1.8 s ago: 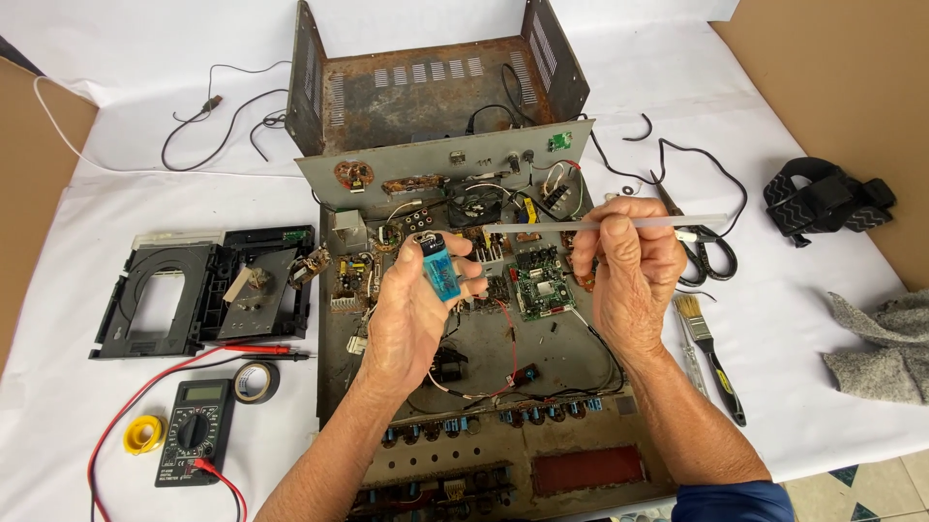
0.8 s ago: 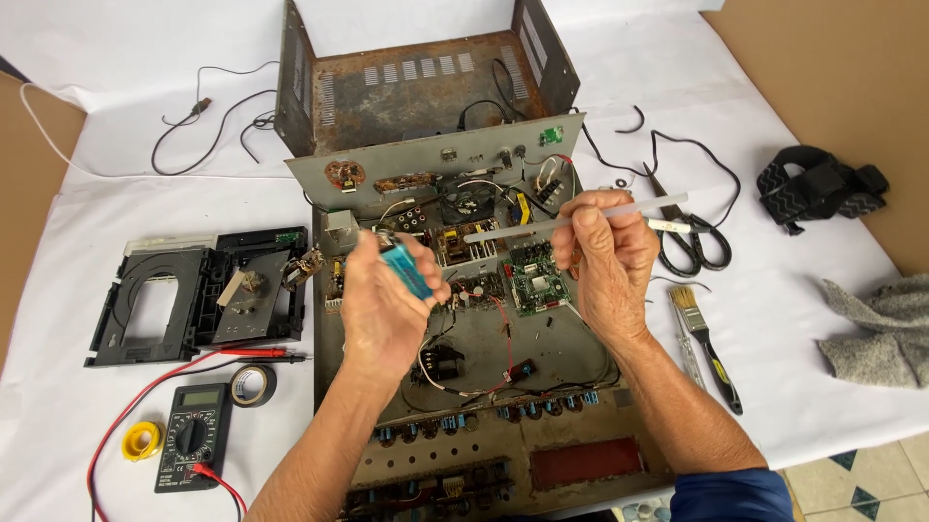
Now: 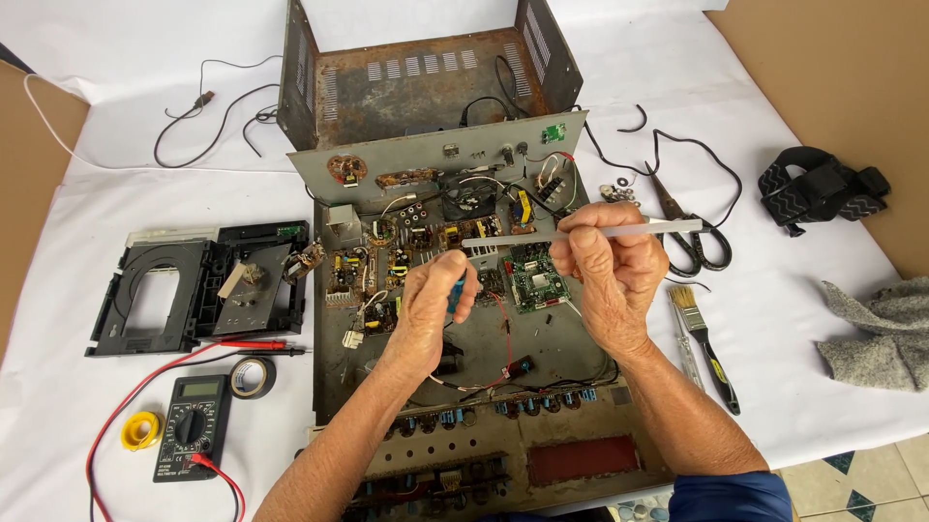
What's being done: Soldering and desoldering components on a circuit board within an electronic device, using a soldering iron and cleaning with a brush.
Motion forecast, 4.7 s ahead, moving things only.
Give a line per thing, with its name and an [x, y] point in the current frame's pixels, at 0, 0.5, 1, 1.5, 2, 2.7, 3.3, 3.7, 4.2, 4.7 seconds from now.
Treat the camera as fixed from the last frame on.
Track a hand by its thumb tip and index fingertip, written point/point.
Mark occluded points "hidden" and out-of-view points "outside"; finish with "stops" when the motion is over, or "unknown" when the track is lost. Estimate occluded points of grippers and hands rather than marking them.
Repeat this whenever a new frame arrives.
blue lighter: [456, 291] [455, 279] [456, 280] [458, 279] [430, 273] [273, 420] [272, 425] stops
translucent hot glue stick: [582, 233] [571, 233] [564, 245] [567, 243] [587, 230] [564, 286] [546, 285] stops
left hand: [453, 253]/[475, 289] [485, 270]/[478, 295] [476, 275]/[484, 285] [465, 269]/[482, 282] [458, 275]/[452, 265] [287, 424]/[265, 394] [289, 390]/[262, 380] [442, 302]/[457, 263] stops
right hand: [579, 222]/[571, 227] [570, 222]/[558, 227] [554, 234]/[544, 237] [562, 234]/[552, 232] [588, 222]/[573, 222] [546, 284]/[547, 275] [529, 283]/[535, 279] [530, 274]/[529, 272] stops

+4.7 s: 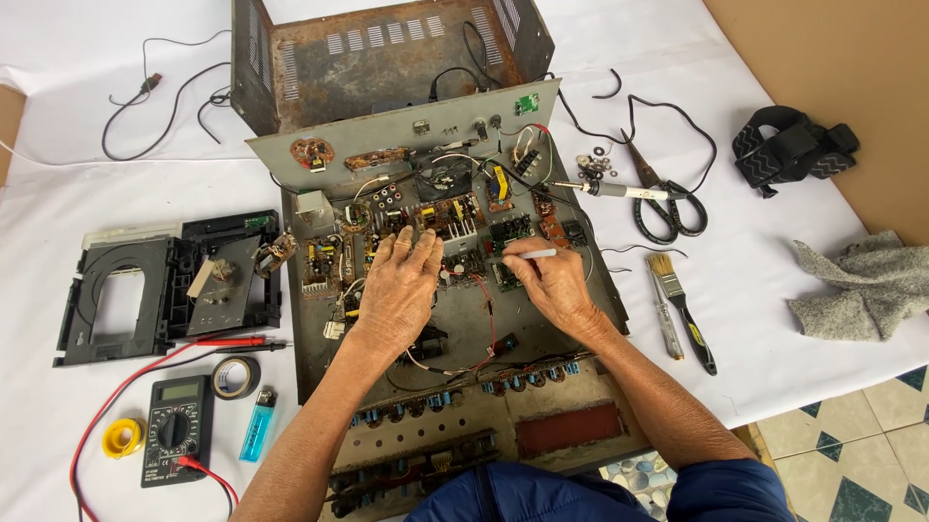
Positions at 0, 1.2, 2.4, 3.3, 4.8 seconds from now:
translucent hot glue stick: [527, 255] [532, 257] [520, 229] [520, 260] [528, 267]
right hand: [507, 254]/[506, 251] [507, 257]/[507, 258] [502, 228]/[501, 232] [494, 258]/[491, 258] [501, 269]/[497, 272]

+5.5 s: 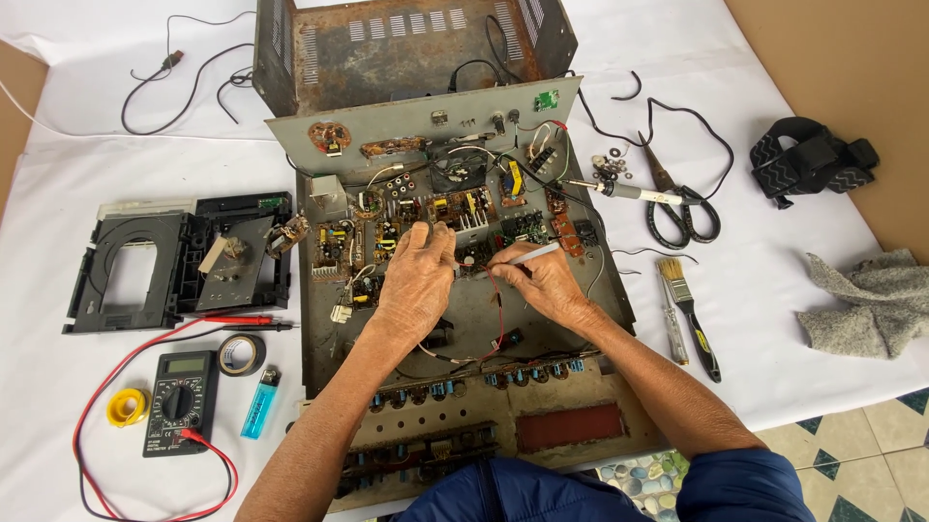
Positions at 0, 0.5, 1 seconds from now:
right hand: [492, 263]/[490, 268] [507, 261]/[504, 262] [509, 246]/[506, 248]

